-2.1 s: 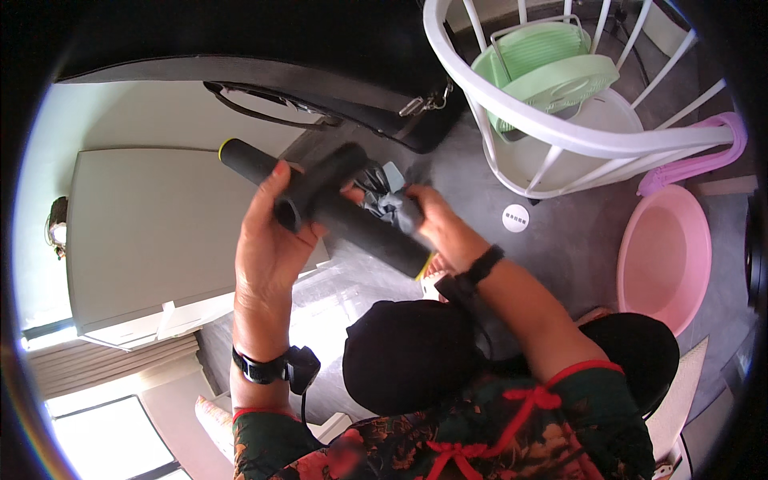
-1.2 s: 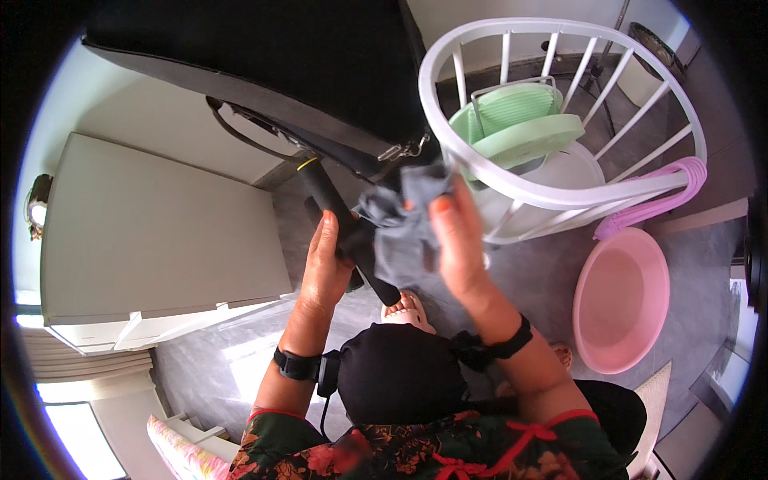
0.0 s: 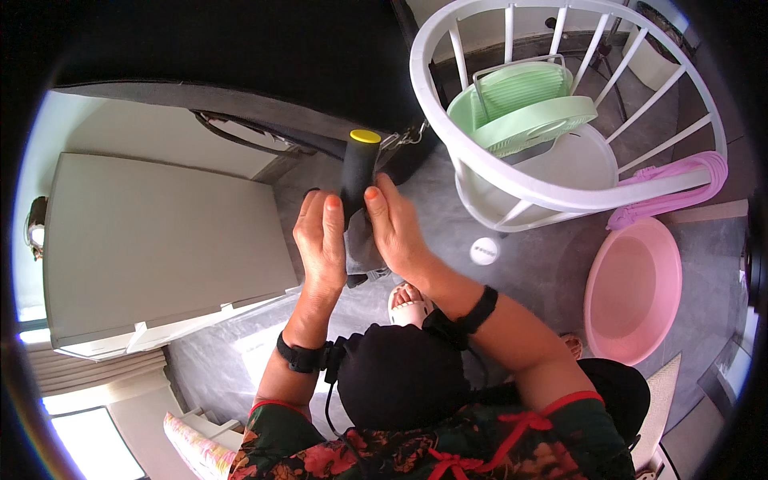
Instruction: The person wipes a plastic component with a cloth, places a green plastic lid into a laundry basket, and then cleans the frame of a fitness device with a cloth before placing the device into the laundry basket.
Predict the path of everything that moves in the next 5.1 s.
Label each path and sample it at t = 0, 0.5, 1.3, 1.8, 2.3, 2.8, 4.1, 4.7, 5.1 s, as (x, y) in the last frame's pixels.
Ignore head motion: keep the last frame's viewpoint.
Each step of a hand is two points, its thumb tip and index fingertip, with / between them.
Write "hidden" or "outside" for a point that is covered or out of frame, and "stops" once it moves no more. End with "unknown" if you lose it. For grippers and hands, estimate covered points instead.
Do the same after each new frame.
black sit-up fitness device with pull handle: (355, 198) (398, 249) (350, 232) (328, 239) (335, 236) (350, 254) (310, 240) (364, 214) (375, 225)
gray cloth: (362, 242) (357, 181) (419, 211) (427, 210) (409, 207) (350, 190) (392, 207) (387, 204) (405, 207)
left hand: (335, 198)/(341, 213) (414, 269)/(394, 230) (333, 200)/(323, 210) (279, 198)/(297, 216) (339, 256)/(323, 222) (351, 285)/(344, 256) (268, 237)/(309, 241) (375, 242)/(357, 224) (379, 237)/(368, 234)
right hand: (370, 189)/(370, 190) (371, 226)/(367, 210) (422, 175)/(418, 186) (431, 167)/(416, 178) (428, 171)/(417, 162) (380, 183)/(375, 170) (418, 157)/(398, 162) (378, 244)/(384, 212) (407, 255)/(399, 201)

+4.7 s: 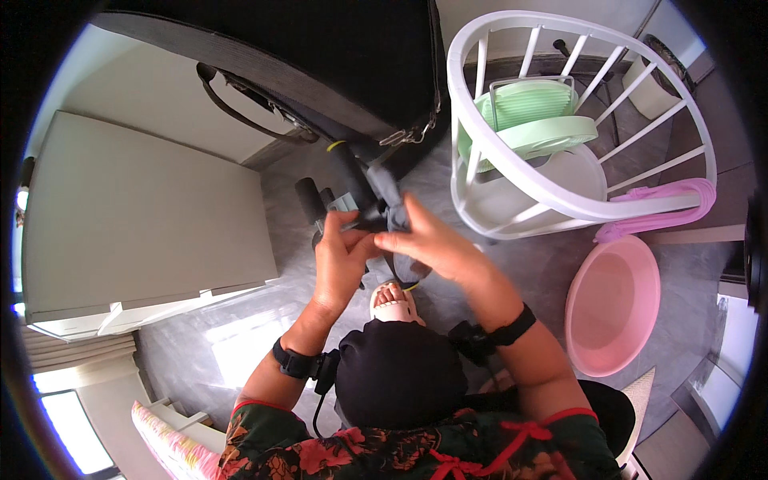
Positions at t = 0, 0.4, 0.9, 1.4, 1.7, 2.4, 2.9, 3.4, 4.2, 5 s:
black sit-up fitness device with pull handle: (364, 206) (375, 219) (375, 218) (352, 218) (348, 221) (320, 222) (330, 222) (335, 225) (266, 264) hidden
gray cloth: (390, 198) (406, 204) (427, 240) (473, 231) (393, 230) (447, 267) (453, 270) (459, 279) (463, 277) (474, 278)
left hand: (372, 236)/(355, 216) (379, 230)/(366, 227) (379, 222)/(370, 241) (335, 215)/(354, 230) (374, 235)/(373, 234) (281, 216)/(290, 222) (320, 212)/(308, 213) (330, 227)/(331, 224) (260, 291)/(243, 272) unknown
right hand: (378, 237)/(384, 207) (405, 251)/(399, 197) (424, 274)/(424, 248) (467, 256)/(475, 237) (417, 244)/(435, 231) (459, 270)/(470, 263) (466, 276)/(475, 266) (470, 284)/(479, 273) (475, 281)/(481, 269) (483, 280)/(487, 272)

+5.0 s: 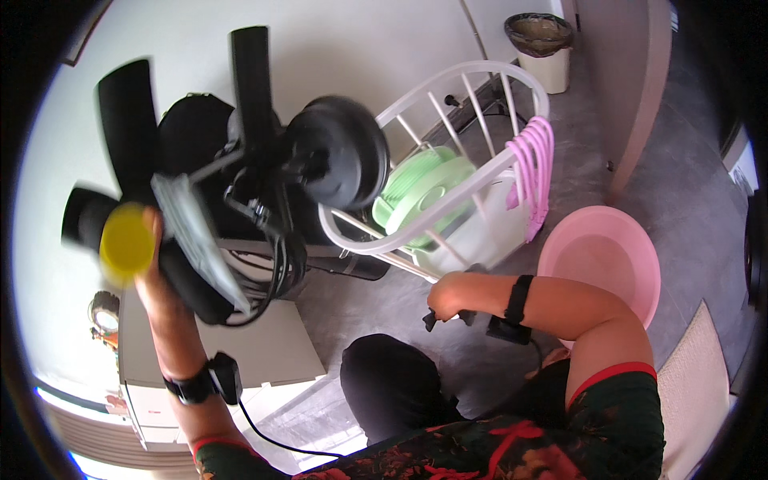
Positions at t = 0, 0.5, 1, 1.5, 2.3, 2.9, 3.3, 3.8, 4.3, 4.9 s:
black sit-up fitness device with pull handle: (216, 198) (373, 115) (392, 122) (429, 128) (428, 144) (437, 150) (431, 153) (416, 170) (415, 182) (440, 172)
gray cloth: (437, 319) (453, 314) (458, 313) (459, 310) (456, 305) (459, 306) (460, 304) (460, 304) (453, 308) (461, 316)
left hand: (147, 211)/(177, 206) (345, 78)/(351, 101) (388, 83)/(383, 101) (431, 114)/(426, 118) (419, 116)/(433, 131) (423, 120)/(434, 139) (414, 124)/(422, 137) (392, 141)/(403, 145) (394, 157)/(412, 167) (417, 162)/(432, 171)
right hand: (442, 318)/(448, 311) (449, 313)/(458, 308) (459, 308)/(464, 306) (460, 305)/(465, 304) (454, 302)/(458, 300) (453, 301)/(458, 300) (445, 305)/(457, 299) (448, 304)/(456, 298) (446, 307)/(454, 302) (440, 313)/(446, 304)

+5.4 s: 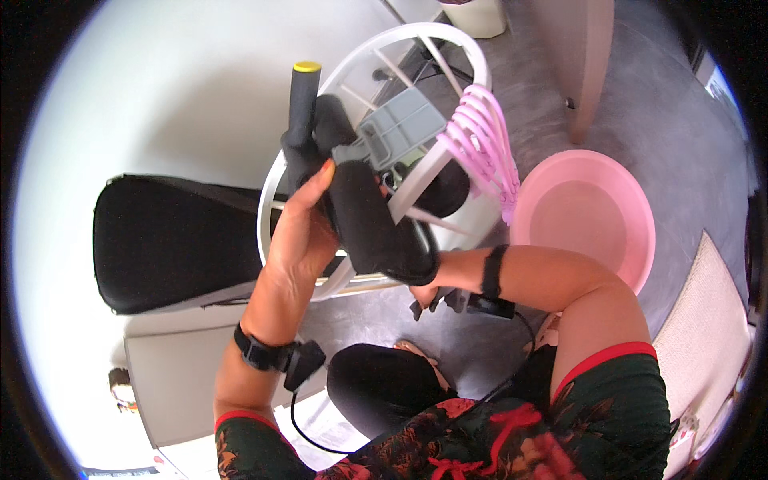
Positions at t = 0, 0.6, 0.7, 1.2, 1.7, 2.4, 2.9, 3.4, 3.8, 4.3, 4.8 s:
black sit-up fitness device with pull handle: (362, 180) (379, 178) (375, 178) (372, 176) (388, 172) (398, 168) (392, 166) (377, 172) (371, 163) (371, 160) (365, 171)
gray cloth: (442, 300) (501, 269) (492, 275) (482, 274) (484, 265) (487, 263) (493, 257) (488, 254) (495, 254) (484, 264) (485, 270)
left hand: (328, 162)/(360, 166) (333, 162)/(358, 155) (333, 167)/(358, 158) (335, 176)/(341, 165) (358, 187)/(353, 193) (356, 205)/(362, 199) (360, 201)/(353, 207) (320, 196)/(330, 190) (339, 158)/(339, 138) (364, 156)/(349, 132) (353, 174)/(339, 130)
right hand: (413, 308)/(422, 294) (455, 264)/(455, 259) (441, 262)/(444, 255) (435, 255)/(435, 251) (436, 243)/(436, 247) (440, 253)/(448, 256) (440, 255)/(452, 251) (445, 256)/(458, 246) (455, 261)/(468, 251) (442, 290)/(458, 273) (447, 293)/(463, 271)

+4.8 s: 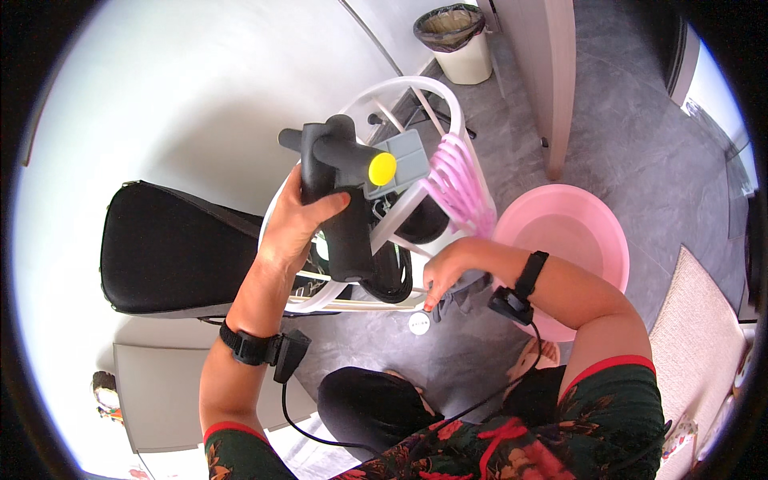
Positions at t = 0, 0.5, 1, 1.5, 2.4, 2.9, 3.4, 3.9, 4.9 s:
black sit-up fitness device with pull handle: (358, 198) (359, 201) (354, 193) (346, 198) (341, 199) (348, 204) (348, 195) (349, 194) (357, 201)
gray cloth: (462, 294) (466, 291) (464, 282) (467, 283) (463, 290) (463, 175) (437, 173) (450, 173) (474, 248)
left hand: (348, 198)/(338, 165) (351, 188)/(333, 162) (349, 184)/(332, 161) (340, 199)/(321, 180) (365, 225)/(304, 183) (381, 266)/(297, 189) (360, 263)/(298, 190) (335, 215)/(307, 183) (306, 196)/(296, 192)
right hand: (428, 314)/(443, 297) (435, 313)/(448, 296) (432, 306)/(447, 285) (434, 303)/(447, 287) (438, 311)/(446, 291) (438, 194)/(450, 167) (426, 179)/(449, 163) (430, 177)/(443, 152) (448, 258)/(459, 236)

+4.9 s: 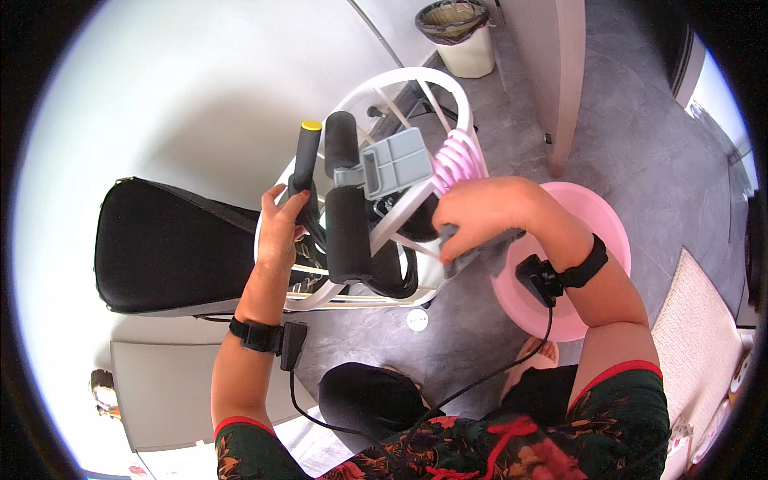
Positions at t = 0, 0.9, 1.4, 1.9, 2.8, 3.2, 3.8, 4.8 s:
black sit-up fitness device with pull handle: (354, 198) (359, 201) (357, 190) (341, 179) (344, 183) (351, 183) (353, 184) (368, 190)
gray cloth: (474, 250) (465, 225) (490, 227) (485, 215) (486, 208) (494, 206) (493, 201) (489, 196)
left hand: (302, 193)/(291, 189) (345, 191)/(326, 171) (357, 193)/(322, 142) (317, 146)/(309, 124) (324, 208)/(323, 185) (336, 208)/(335, 183) (328, 188)/(333, 167) (364, 190)/(346, 167)
right hand: (448, 260)/(459, 236) (453, 244)/(458, 218) (463, 230)/(465, 206) (460, 223)/(462, 202) (456, 212)/(463, 192) (467, 205)/(469, 185) (464, 198)/(461, 179) (460, 190)/(462, 173)

